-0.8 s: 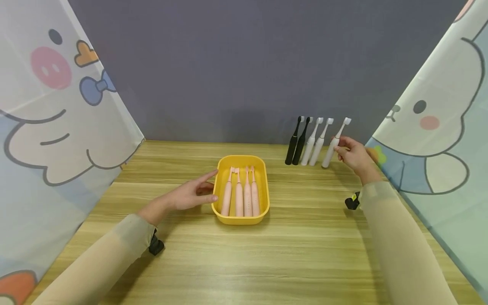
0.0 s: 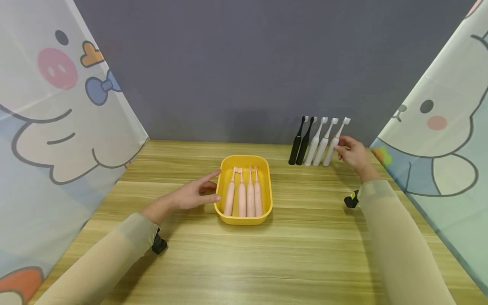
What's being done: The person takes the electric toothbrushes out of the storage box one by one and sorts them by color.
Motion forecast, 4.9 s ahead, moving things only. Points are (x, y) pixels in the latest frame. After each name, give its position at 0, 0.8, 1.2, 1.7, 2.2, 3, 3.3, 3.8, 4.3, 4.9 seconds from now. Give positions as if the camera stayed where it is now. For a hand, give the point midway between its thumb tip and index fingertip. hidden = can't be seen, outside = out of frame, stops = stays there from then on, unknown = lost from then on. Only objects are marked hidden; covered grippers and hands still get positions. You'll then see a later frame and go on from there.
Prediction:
right hand: (339, 142) (339, 142) (338, 142) (338, 142) (337, 143) (347, 149) (351, 156) (337, 170) (316, 184) (281, 181)

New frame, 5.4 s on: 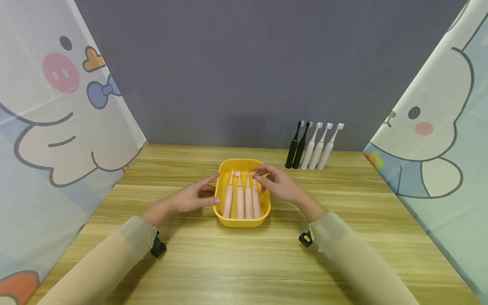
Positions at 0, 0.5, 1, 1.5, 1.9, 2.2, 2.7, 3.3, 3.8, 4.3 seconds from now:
right hand: (253, 176) (236, 172) (227, 178) (223, 187) (223, 190) (222, 191) (224, 191) (225, 192) (224, 188) (225, 186)

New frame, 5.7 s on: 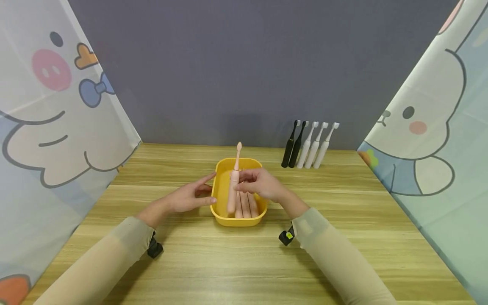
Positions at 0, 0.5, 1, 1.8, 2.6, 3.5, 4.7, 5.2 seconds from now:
pink electric toothbrush: (234, 180) (266, 156) (288, 151) (292, 156) stops
right hand: (232, 186) (265, 161) (286, 158) (293, 161) (292, 161) (292, 162) (294, 170) (274, 176)

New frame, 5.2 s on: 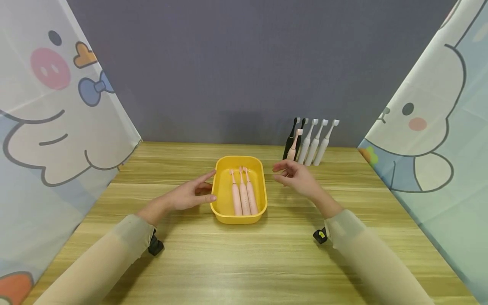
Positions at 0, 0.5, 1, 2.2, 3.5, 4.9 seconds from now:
right hand: (274, 174) (242, 171) (231, 174) (227, 193) (225, 183) (234, 179)

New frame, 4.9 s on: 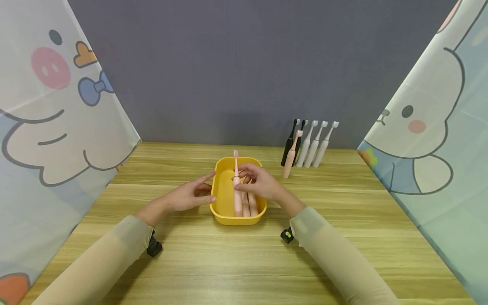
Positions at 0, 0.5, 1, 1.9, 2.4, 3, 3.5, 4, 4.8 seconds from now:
pink electric toothbrush: (237, 184) (238, 184) (244, 180) (282, 160) (304, 166) (309, 160) (306, 156) stops
right hand: (233, 180) (233, 188) (242, 182) (282, 162) (304, 165) (310, 157) (308, 153) stops

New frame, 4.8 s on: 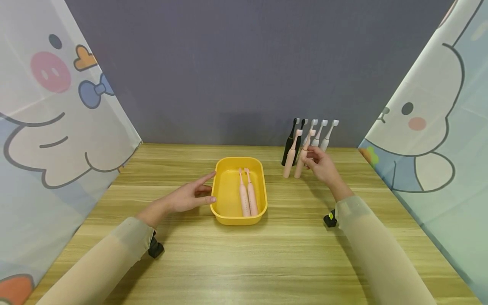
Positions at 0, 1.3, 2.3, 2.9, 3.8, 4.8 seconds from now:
right hand: (305, 153) (312, 163) (294, 183) (257, 178) (237, 187) (233, 193)

